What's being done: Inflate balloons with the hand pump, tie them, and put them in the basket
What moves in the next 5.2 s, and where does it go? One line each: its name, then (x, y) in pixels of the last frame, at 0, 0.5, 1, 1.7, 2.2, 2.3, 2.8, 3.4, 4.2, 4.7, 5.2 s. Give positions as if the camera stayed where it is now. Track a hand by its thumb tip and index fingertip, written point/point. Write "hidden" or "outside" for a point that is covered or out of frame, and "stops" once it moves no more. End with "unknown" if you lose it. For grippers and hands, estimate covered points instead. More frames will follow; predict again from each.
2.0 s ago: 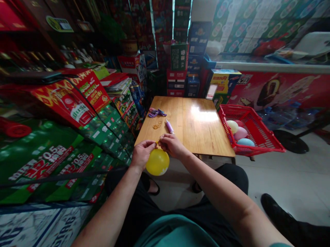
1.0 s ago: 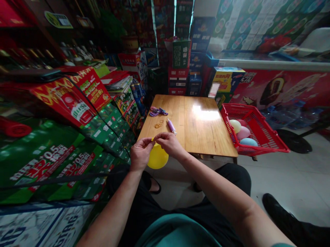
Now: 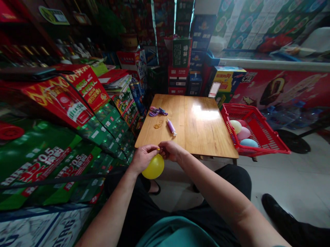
bright yellow balloon: (153, 166) (152, 167) (154, 162) (156, 162) (157, 160) (158, 160) (159, 163) (160, 163) (167, 146) (195, 135) (236, 132)
left hand: (160, 150)/(161, 149) (161, 152)/(159, 146) (157, 146)/(155, 144) (158, 144)/(156, 143) (164, 149)/(167, 146) (163, 149)/(166, 146) (166, 150)/(164, 148) (163, 148)/(161, 145) (166, 143)/(166, 141) (206, 136)/(198, 130) (250, 137)/(242, 129)
right hand: (159, 147)/(162, 148) (156, 148)/(158, 149) (161, 144)/(164, 147) (160, 148)/(163, 150) (163, 148)/(165, 149) (164, 149)/(166, 149) (165, 149)/(167, 150) (167, 147)/(168, 150) (186, 140)/(186, 142) (222, 133)/(221, 132) (264, 125)/(259, 126)

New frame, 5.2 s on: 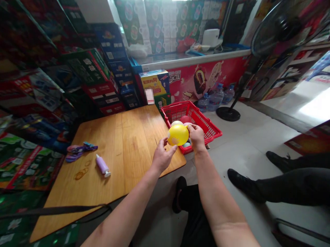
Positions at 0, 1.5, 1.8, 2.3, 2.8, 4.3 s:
bright yellow balloon: (178, 134) (189, 141) stops
right hand: (187, 125)/(186, 125) (173, 130)/(175, 128) (149, 138)/(150, 135) (122, 150)/(121, 149) (107, 159)/(107, 151) (112, 155)/(117, 159)

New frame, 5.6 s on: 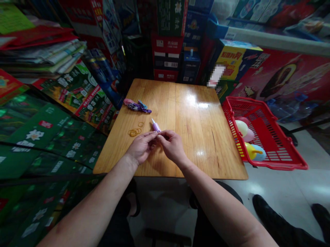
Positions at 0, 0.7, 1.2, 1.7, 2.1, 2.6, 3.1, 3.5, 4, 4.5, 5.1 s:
purple uninflated balloon: (155, 139) (138, 123) (147, 123) (150, 123) (151, 124) (150, 123) (150, 124) (152, 122) (153, 123) (153, 123) (151, 120)
lilac hand pump: (156, 128) (162, 129) (166, 137) (166, 136) (165, 136) (166, 136) (165, 135) (166, 135) (169, 137) (167, 134) (168, 132)
left hand: (158, 133)/(160, 133) (142, 122)/(140, 121) (149, 123)/(148, 122) (152, 124)/(151, 122) (155, 125)/(154, 123) (153, 125)/(153, 123) (153, 125)/(153, 124) (155, 125)/(155, 123) (158, 128)/(157, 125) (156, 127)/(155, 123) (158, 128)/(156, 122)
right hand: (158, 135)/(156, 136) (168, 135)/(167, 134) (173, 143)/(171, 143) (173, 142)/(171, 142) (174, 140)/(169, 144) (170, 140)/(170, 140) (171, 139)/(169, 141) (174, 139)/(171, 142) (176, 139)/(173, 143) (173, 139)/(172, 138) (175, 138)/(174, 132)

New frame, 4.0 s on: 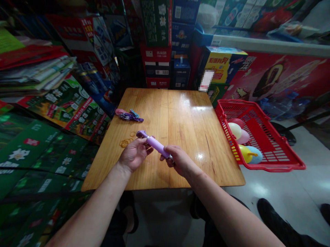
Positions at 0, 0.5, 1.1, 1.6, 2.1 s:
purple uninflated balloon: (141, 134) (141, 134) (138, 132) (139, 134) (128, 127)
lilac hand pump: (158, 147) (157, 144) (158, 141) (157, 139) (147, 130)
left hand: (146, 139)/(146, 136) (144, 138)/(143, 133) (146, 139)/(144, 133) (147, 136)/(148, 132) (134, 128)/(134, 124)
right hand: (165, 149)/(162, 153) (162, 149)/(162, 148) (163, 148)/(162, 142) (163, 147)/(161, 139) (176, 131)/(176, 134)

